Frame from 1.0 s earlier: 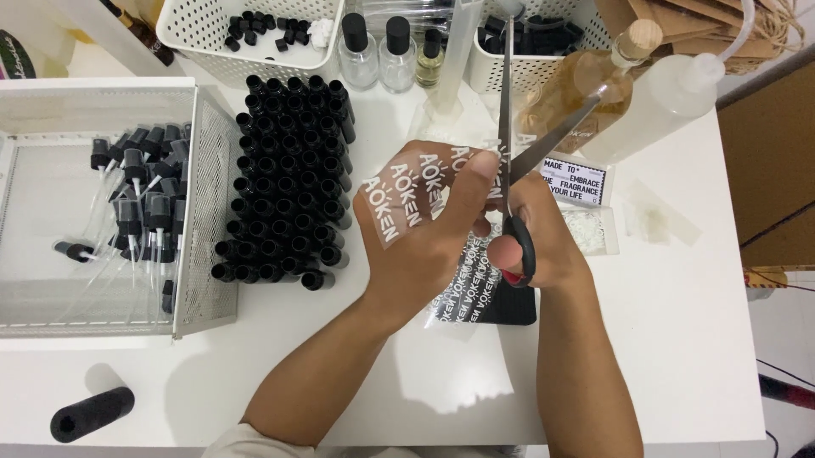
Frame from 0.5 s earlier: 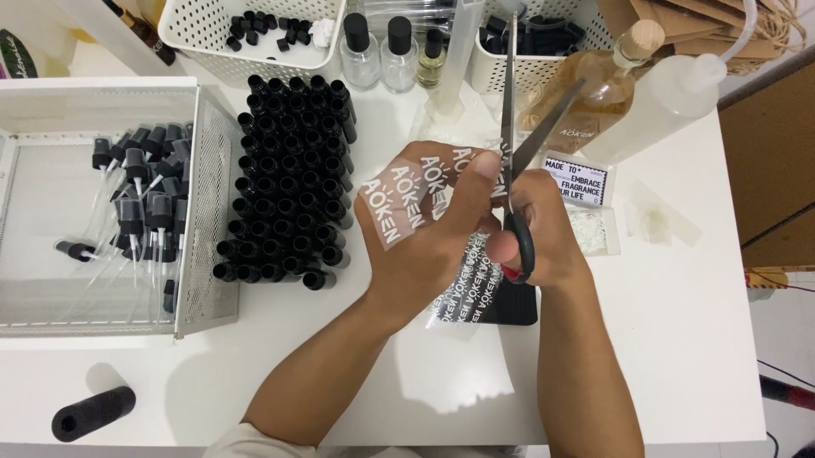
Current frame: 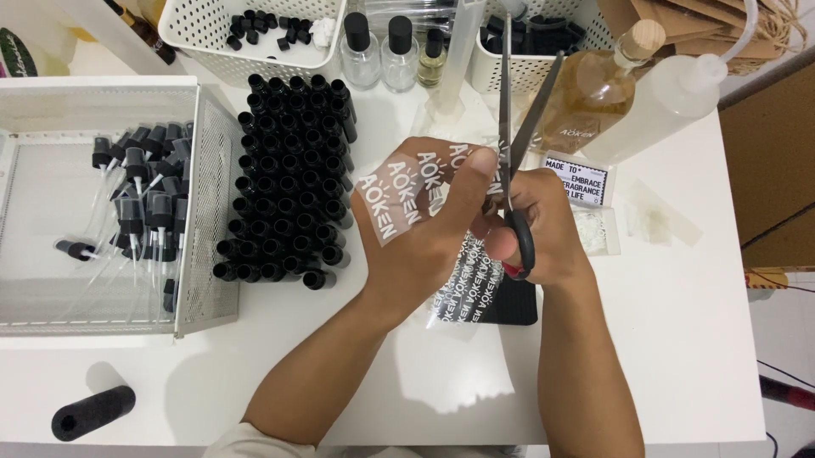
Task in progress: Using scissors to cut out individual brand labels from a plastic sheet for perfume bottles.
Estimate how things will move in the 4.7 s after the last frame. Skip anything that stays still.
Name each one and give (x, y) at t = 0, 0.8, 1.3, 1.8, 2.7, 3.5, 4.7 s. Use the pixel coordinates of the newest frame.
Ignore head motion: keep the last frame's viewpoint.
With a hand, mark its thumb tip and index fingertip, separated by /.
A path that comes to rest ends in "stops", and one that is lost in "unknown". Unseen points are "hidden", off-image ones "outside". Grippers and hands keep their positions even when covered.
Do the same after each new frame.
scissors with black and red handles: (507, 178) (500, 180) (499, 181) (496, 181) (488, 181) (628, 150) (574, 135)
clear strip of white AOKEN labels: (424, 184) (413, 168) (412, 168) (418, 165) (415, 167) (471, 203) (459, 157)
single clear AOKEN label: hidden hidden hidden hidden hidden (527, 192) (511, 164)
left hand: (485, 156)/(466, 169) (474, 153)/(461, 166) (471, 150)/(458, 164) (472, 143)/(471, 140) (467, 145)/(471, 129) (517, 205)/(517, 204) (496, 164)/(493, 167)
right hand: (510, 247)/(491, 236) (501, 247)/(490, 235) (497, 246)/(492, 237) (500, 236)/(487, 239) (495, 239)/(488, 242) (545, 178)/(541, 187) (514, 157)/(519, 169)

